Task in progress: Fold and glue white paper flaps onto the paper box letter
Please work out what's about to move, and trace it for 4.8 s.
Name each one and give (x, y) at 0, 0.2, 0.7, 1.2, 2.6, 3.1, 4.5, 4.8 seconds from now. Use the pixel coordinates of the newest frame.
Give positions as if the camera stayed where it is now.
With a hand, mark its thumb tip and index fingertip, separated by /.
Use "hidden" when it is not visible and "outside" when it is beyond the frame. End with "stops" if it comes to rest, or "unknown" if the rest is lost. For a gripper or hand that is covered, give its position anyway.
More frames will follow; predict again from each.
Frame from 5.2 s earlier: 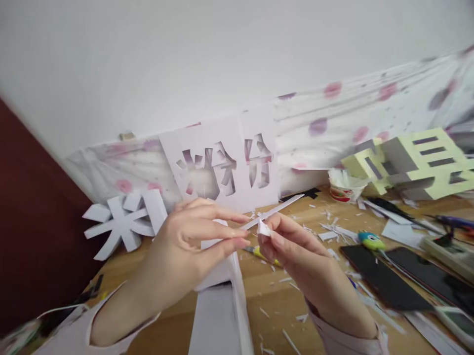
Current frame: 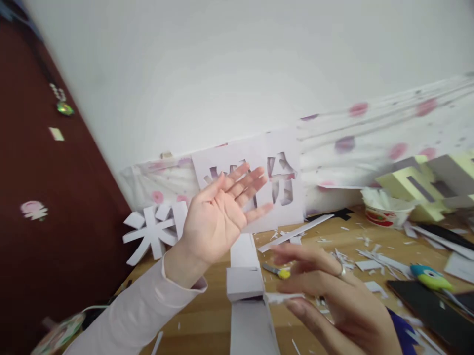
small folded white paper piece: (281, 297) (324, 281) (333, 276) (345, 244) (311, 297) (365, 285) (396, 224) (368, 224)
left hand: (224, 169)/(243, 159) (239, 162)/(302, 178) (326, 219)/(351, 260) (292, 204)/(263, 246) (305, 169)/(319, 185) (310, 168)/(327, 182) (321, 216)/(309, 201) (319, 179)/(319, 186)
right hand: (288, 301)/(282, 302) (319, 276)/(315, 280) (334, 277)/(331, 283) (348, 243)/(342, 247) (314, 300)/(308, 296) (365, 291)/(361, 279) (398, 222)/(411, 225) (374, 220)/(372, 220)

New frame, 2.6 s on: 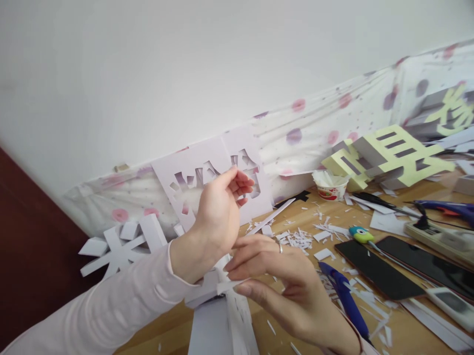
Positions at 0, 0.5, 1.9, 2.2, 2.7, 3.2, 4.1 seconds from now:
small folded white paper piece: (228, 287) (266, 262) (306, 201) (290, 206) hidden hidden hidden
left hand: (235, 168)/(241, 181) (244, 165)/(253, 177) (267, 205)/(257, 193) (262, 172)/(263, 178) (254, 158)/(262, 170) (258, 166)/(259, 172) (222, 204)/(223, 199)
right hand: (233, 288)/(223, 288) (267, 268)/(262, 259) (307, 199)/(314, 200) (292, 201)/(293, 202) (255, 218)/(254, 229) (257, 220)/(254, 231) (258, 226)/(253, 225)

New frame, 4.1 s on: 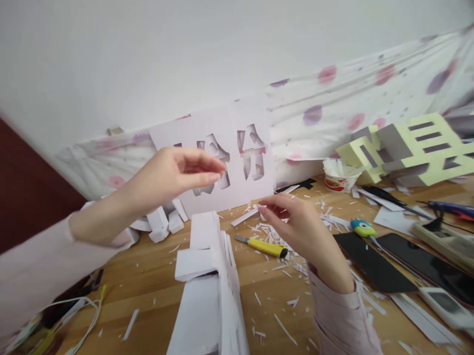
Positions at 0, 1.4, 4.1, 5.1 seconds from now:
left hand: (223, 179)/(225, 173) (212, 249)/(212, 235) unknown
right hand: (260, 208)/(255, 207) (212, 271)/(219, 267) unknown

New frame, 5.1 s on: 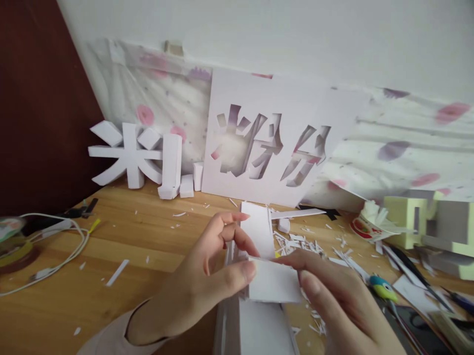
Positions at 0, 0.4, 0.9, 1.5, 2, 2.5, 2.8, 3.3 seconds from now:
left hand: (256, 259)/(248, 222) (263, 261)/(252, 231) (258, 253)/(245, 229) (242, 260)/(234, 283) (226, 260)/(241, 269) (238, 265)/(233, 284) (215, 272)/(230, 264) (239, 257)/(246, 256)
right hand: (301, 279)/(279, 267) (283, 272)/(276, 289) (284, 268)/(288, 304) (324, 265)/(288, 297) (320, 270)/(278, 285) (310, 270)/(276, 290) (314, 270)/(288, 288) (324, 277)/(314, 299)

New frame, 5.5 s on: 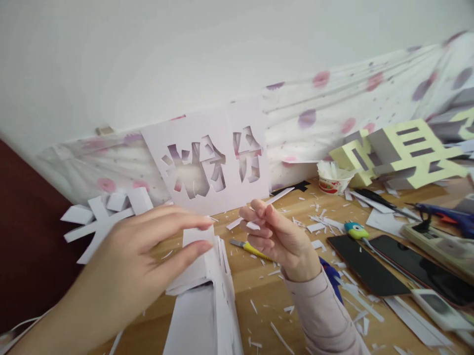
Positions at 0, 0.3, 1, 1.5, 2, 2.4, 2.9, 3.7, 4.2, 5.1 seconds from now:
small folded white paper piece: (253, 226) (246, 223) (228, 216) (232, 212) (266, 186) (280, 180) (292, 175) (281, 180) (273, 196) (293, 235)
left hand: (206, 246)/(205, 236) (252, 234)/(262, 243) (219, 197)/(217, 208) (209, 194)/(201, 206) unknown
right hand: (266, 207)/(266, 223) (260, 218)/(259, 232) (231, 224)/(227, 227) (239, 221)/(237, 225) (270, 196)/(268, 197) (286, 191)/(283, 190) (295, 190)/(292, 183) (271, 197)/(276, 190) (257, 203)/(262, 201) (250, 210)/(256, 229)

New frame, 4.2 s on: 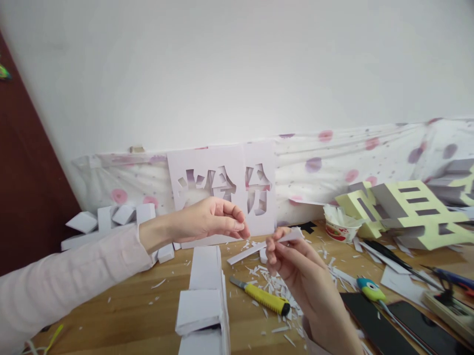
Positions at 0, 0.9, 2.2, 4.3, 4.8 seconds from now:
small folded white paper piece: (290, 237) (310, 281) (248, 304) (228, 305) (228, 314)
left hand: (247, 232)/(243, 229) (247, 269)/(285, 264) (196, 277)/(189, 259) unknown
right hand: (275, 241)/(278, 240) (267, 247)/(271, 268) (242, 287)/(241, 322) (231, 287)/(249, 325) (230, 294)/(246, 333)

